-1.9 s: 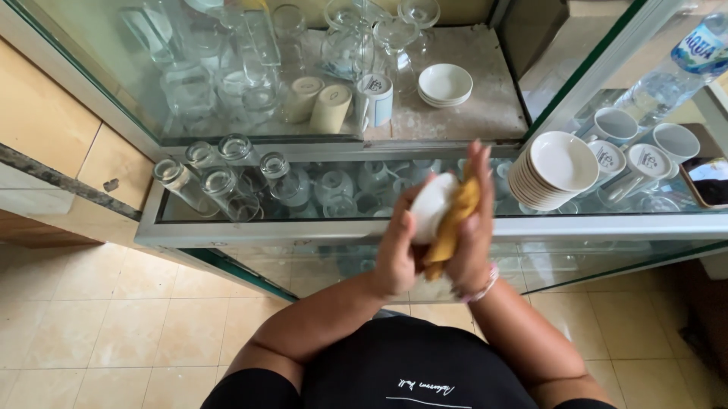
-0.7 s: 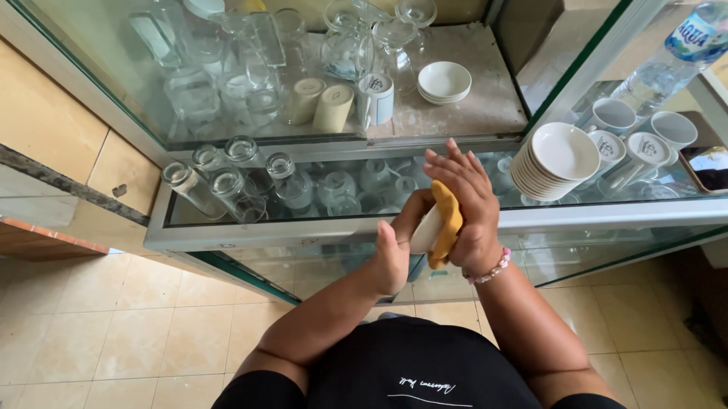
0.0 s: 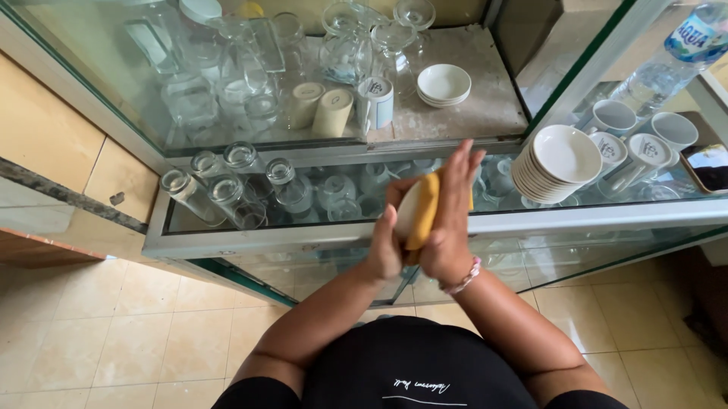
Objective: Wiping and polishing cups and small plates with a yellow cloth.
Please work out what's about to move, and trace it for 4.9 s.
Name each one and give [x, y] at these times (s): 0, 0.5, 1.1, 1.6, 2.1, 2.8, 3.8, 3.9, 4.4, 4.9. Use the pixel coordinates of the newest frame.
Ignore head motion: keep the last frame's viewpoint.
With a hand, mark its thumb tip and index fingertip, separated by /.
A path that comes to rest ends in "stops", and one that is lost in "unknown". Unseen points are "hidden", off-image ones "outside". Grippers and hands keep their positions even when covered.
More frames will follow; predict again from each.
yellow cloth: [424, 211] [409, 207] [407, 226] [444, 202] [440, 212] [432, 202] [429, 217] [430, 219] [418, 220] [482, 155]
small white saucer: [408, 211] [398, 184] [406, 181] [425, 219] [410, 207] [401, 199] [398, 192] [400, 195] [395, 191] [392, 186]
left hand: [388, 207]/[422, 180] [365, 189]/[399, 164] [377, 184]/[410, 163] [413, 210]/[426, 187] [436, 216]/[427, 180] [412, 195]/[418, 173] [404, 199]/[391, 166] [405, 205]/[394, 169] [403, 201]/[385, 163] [393, 179]/[378, 157]
right hand: [439, 234]/[458, 153] [411, 233]/[434, 150] [403, 258]/[422, 177] [464, 216]/[472, 134] [509, 167]/[453, 132] [445, 216]/[425, 190] [437, 214]/[459, 172] [438, 218]/[457, 177] [432, 208]/[455, 203] [505, 176]/[499, 148]

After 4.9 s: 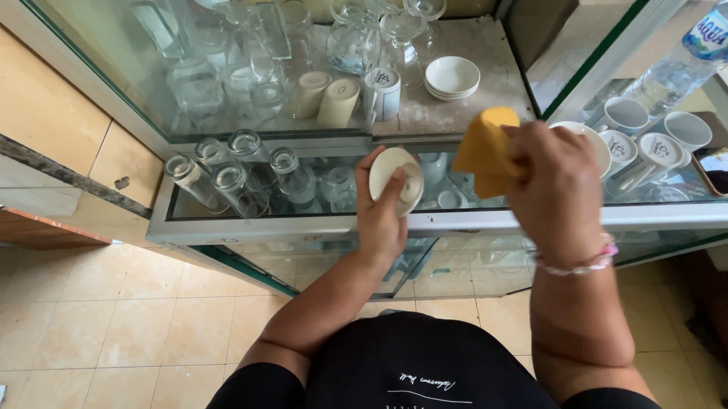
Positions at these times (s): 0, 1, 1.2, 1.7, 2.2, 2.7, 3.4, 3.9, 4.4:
yellow cloth: [489, 151] [441, 191] [446, 189] [421, 175] [424, 183] [432, 157] [421, 182] [431, 151] [429, 171]
small white saucer: [396, 181] [403, 188] [406, 188] [394, 193] [404, 181] [407, 185] [409, 188] [410, 191] hidden
left hand: [397, 174]/[382, 151] [398, 179]/[410, 157] [401, 177]/[409, 157] [378, 164]/[391, 156] [385, 160]/[418, 147] [375, 155]/[420, 151] [362, 168]/[421, 155] [372, 163]/[421, 157] [371, 164]/[420, 156]
right hand: [513, 173]/[508, 144] [442, 175]/[458, 131] [452, 169]/[469, 146] [421, 218]/[441, 181] [410, 213]/[428, 153] [407, 195]/[418, 148] [394, 219]/[389, 181] [417, 197]/[414, 157] [400, 208]/[414, 153]

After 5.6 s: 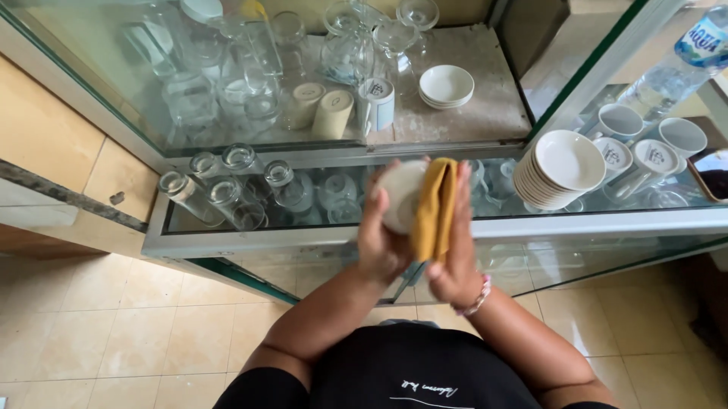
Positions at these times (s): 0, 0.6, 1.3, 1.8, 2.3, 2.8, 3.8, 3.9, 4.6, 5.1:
yellow cloth: [435, 210] [432, 247] [508, 304] [517, 364] outside outside [175, 341] [184, 326] [351, 215] [393, 189]
small white saucer: [403, 195] [430, 241] [466, 301] [438, 371] [377, 406] [239, 383] [159, 316] [181, 302] [333, 213] [376, 173]
left hand: [383, 191]/[402, 165] [396, 229]/[430, 194] [465, 301]/[446, 267] [417, 375]/[427, 341] outside/[345, 379] outside/[220, 369] [110, 309]/[149, 275] [147, 296]/[185, 267] [309, 196]/[336, 179] [354, 161]/[393, 156]
right hand: [433, 265]/[457, 179] [412, 318]/[443, 219] [473, 325]/[507, 277] [524, 384]/[535, 345] outside outside [179, 378]/[140, 344] [182, 366]/[150, 323] [341, 250]/[322, 215] [394, 213]/[374, 186]

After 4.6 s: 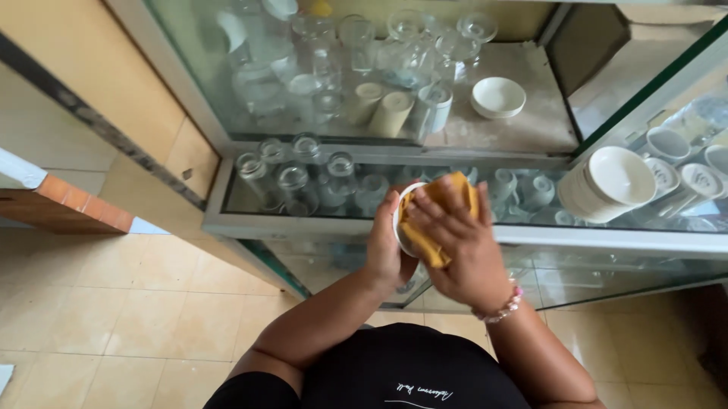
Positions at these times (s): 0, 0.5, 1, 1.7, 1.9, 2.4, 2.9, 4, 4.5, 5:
yellow cloth: [436, 216] [468, 196] [466, 193] [497, 186] [506, 199] [529, 216] [530, 219] [575, 248] [589, 224] [527, 233]
small white saucer: [408, 212] [444, 179] [448, 182] [457, 193] [468, 181] [502, 184] [509, 186] [531, 238] [509, 205] [512, 195]
left hand: [388, 194]/[414, 181] [424, 166]/[462, 165] [427, 166]/[456, 157] [445, 172]/[486, 166] [441, 166]/[467, 154] [475, 173]/[495, 156] [477, 176]/[507, 163] [507, 206]/[514, 175] [511, 227]/[509, 212] [486, 234]/[501, 228]
right hand: [421, 248]/[408, 212] [465, 220]/[449, 191] [467, 223]/[446, 194] [474, 216]/[471, 176] [487, 227]/[482, 190] [519, 242]/[507, 203] [526, 256]/[506, 214] [542, 268]/[557, 251] [568, 220]/[603, 193] [505, 258]/[503, 215]

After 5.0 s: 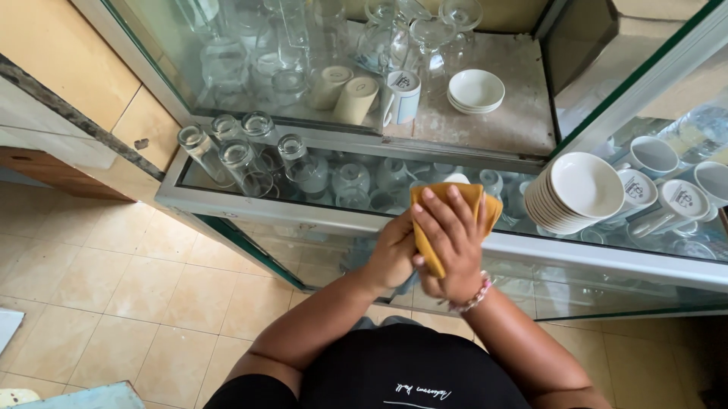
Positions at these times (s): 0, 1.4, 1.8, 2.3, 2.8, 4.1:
yellow cloth: [450, 223] [536, 149] [544, 116] [536, 112] [533, 118] [686, 167]
small white saucer: [454, 184] [474, 167] [497, 73] [488, 81] [471, 99] [460, 104]
short stack of white saucers: [475, 92] [475, 92] [475, 92] [492, 93] [475, 110] [458, 117]
left hand: [424, 223]/[441, 218] [466, 194]/[488, 186] [491, 94]/[509, 86] [481, 111]/[491, 104] [469, 125]/[469, 125] [605, 212]/[614, 130]
right hand: [425, 247]/[429, 202] [582, 150]/[565, 113] [580, 113]/[580, 85] [569, 110]/[569, 83] [568, 114]/[564, 86] [711, 172]/outside

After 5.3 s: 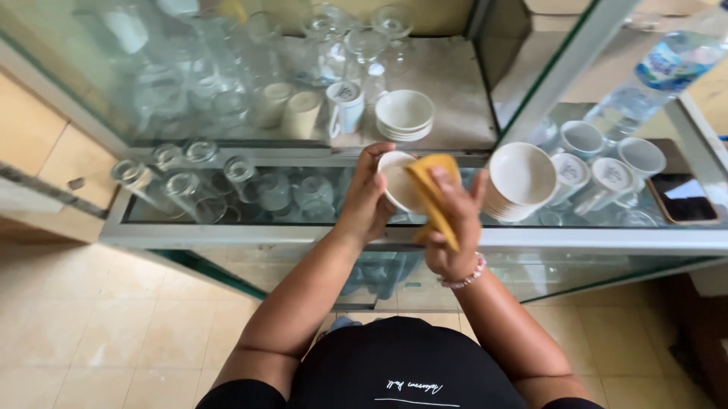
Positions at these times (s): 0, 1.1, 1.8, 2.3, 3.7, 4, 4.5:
yellow cloth: [433, 195] [379, 197] [375, 198] [375, 200] [389, 207] [381, 196] [374, 198]
small white saucer: [404, 182] [361, 187] [360, 187] [362, 187] [373, 183] [369, 175] hidden
left hand: [386, 183]/[391, 151] [330, 163]/[385, 163] [332, 166]/[374, 161] [336, 168]/[371, 161] [340, 165]/[383, 161] [332, 167]/[374, 157] [322, 174]/[369, 164]
right hand: [449, 238]/[456, 178] [370, 229]/[350, 195] [370, 226]/[375, 199] [375, 229]/[374, 202] [391, 238]/[365, 200] [373, 238]/[348, 193] [366, 235]/[354, 188]

